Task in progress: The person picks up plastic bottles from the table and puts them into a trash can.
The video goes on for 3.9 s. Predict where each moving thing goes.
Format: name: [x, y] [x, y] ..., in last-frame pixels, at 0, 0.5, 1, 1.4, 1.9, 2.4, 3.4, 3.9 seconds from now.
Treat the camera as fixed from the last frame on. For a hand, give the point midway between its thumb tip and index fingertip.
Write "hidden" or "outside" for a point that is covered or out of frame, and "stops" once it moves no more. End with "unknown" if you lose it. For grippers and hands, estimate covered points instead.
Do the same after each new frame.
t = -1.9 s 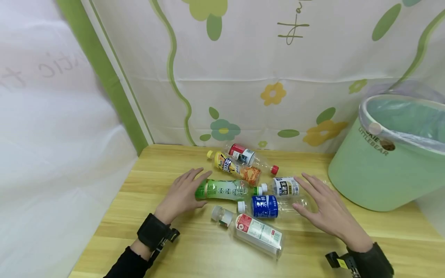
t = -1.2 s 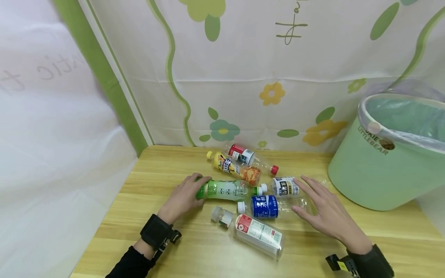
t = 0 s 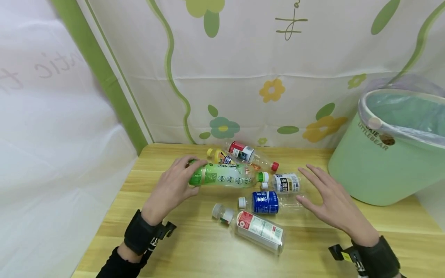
green-label plastic bottle: [228, 175] [247, 172] [257, 176] [267, 181] [273, 187] [275, 189] [280, 191] [287, 190]
left hand: [203, 177] [221, 173] [231, 176] [242, 181] [249, 188] [251, 190] [219, 179] [214, 181]
right hand: [300, 185] [301, 181] [297, 182] [286, 186] [281, 191] [282, 193] [289, 195] [295, 193]

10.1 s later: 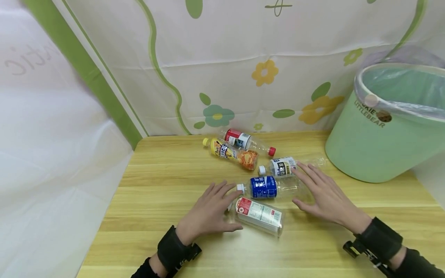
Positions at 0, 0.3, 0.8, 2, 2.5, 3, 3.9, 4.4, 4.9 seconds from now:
clear bottle with red and white label and gray cap: [249, 212] [249, 212] [250, 214] [257, 196] [263, 189] [273, 191] [292, 196] [294, 198] [297, 197]
left hand: [243, 211] [243, 213] [244, 213] [250, 197] [255, 191] [265, 191] [283, 199] [279, 199] [251, 189]
right hand: [295, 187] [296, 187] [296, 188] [301, 185] [300, 190] [294, 194] [293, 199] [295, 201] [299, 201]

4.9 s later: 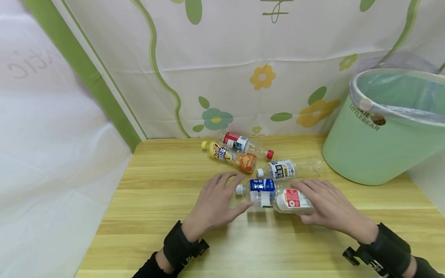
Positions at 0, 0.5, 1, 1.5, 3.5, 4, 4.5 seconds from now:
clear bottle with red and white label and gray cap: [294, 199] [297, 198] [303, 195] [326, 169] hidden hidden hidden
left hand: [249, 191] [228, 182] [220, 183] stops
right hand: [297, 202] [300, 201] [305, 198] [332, 173] unknown

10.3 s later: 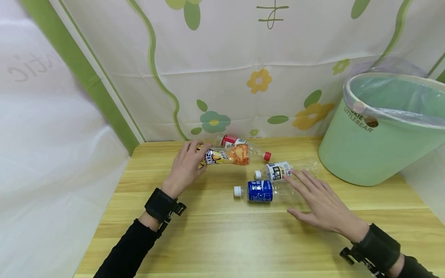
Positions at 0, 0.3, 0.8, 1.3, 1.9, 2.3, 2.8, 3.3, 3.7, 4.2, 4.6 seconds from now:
yellow and orange iced tea bottle: [218, 156] [221, 157] [229, 162] [240, 165] [252, 170] [262, 173] [275, 179] [286, 184] [293, 188] [295, 191] [297, 192]
left hand: [209, 156] [212, 158] [220, 162] [229, 166] [239, 169] [251, 174] [265, 178] [279, 182] [287, 188] [288, 191] [285, 191]
right hand: [288, 195] [291, 193] [293, 185] unknown

